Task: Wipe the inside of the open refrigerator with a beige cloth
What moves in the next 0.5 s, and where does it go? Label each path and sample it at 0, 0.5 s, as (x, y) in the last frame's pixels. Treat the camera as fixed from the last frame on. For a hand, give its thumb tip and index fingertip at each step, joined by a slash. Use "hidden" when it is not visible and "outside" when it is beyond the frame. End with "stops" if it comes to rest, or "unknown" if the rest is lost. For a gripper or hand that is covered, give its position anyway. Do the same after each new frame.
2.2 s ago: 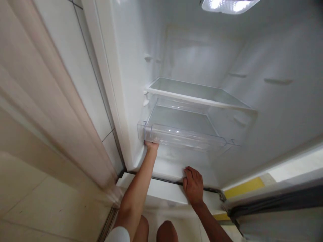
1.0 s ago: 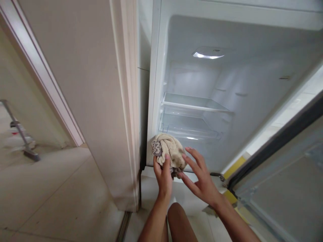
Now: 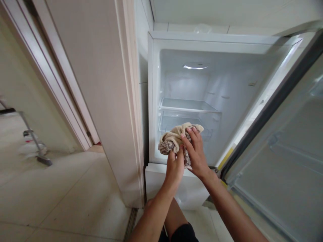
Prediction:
beige patterned cloth: (179, 139) (194, 142)
left hand: (181, 144)/(180, 140) (205, 157)/(201, 147)
right hand: (184, 149)/(182, 137) (205, 144)/(205, 134)

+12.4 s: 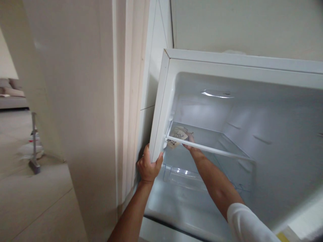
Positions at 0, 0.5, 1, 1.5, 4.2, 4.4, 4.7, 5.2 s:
beige patterned cloth: (179, 136) (212, 140) (219, 148) (211, 154) (207, 162) (225, 178) (246, 197) outside
left hand: (160, 152)/(149, 144) (160, 152)/(148, 144) (159, 151)/(146, 144) (159, 150)/(146, 143) (161, 152)/(149, 142) (162, 175)/(154, 164) outside outside/(233, 236)
right hand: (184, 132)/(182, 130) (217, 137)/(218, 138) (226, 145)/(226, 143) (218, 150)/(218, 148) (220, 159)/(218, 149) (234, 172)/(234, 166) (251, 204)/(245, 189) outside/(261, 230)

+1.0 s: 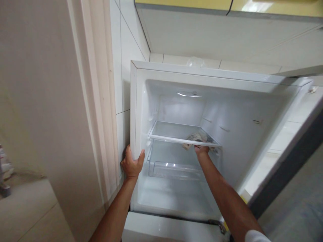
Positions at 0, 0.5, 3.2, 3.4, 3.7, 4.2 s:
beige patterned cloth: (197, 141) (190, 146) (185, 154) (195, 163) (201, 173) (206, 205)
left hand: (142, 150)/(129, 145) (142, 149)/(130, 145) (144, 151)/(132, 143) (143, 170)/(136, 161) outside outside/(188, 201)
right hand: (202, 137)/(202, 136) (195, 142)/(196, 141) (195, 149)/(192, 141) (201, 158)/(201, 154) (202, 177)/(203, 168) (196, 238)/(204, 192)

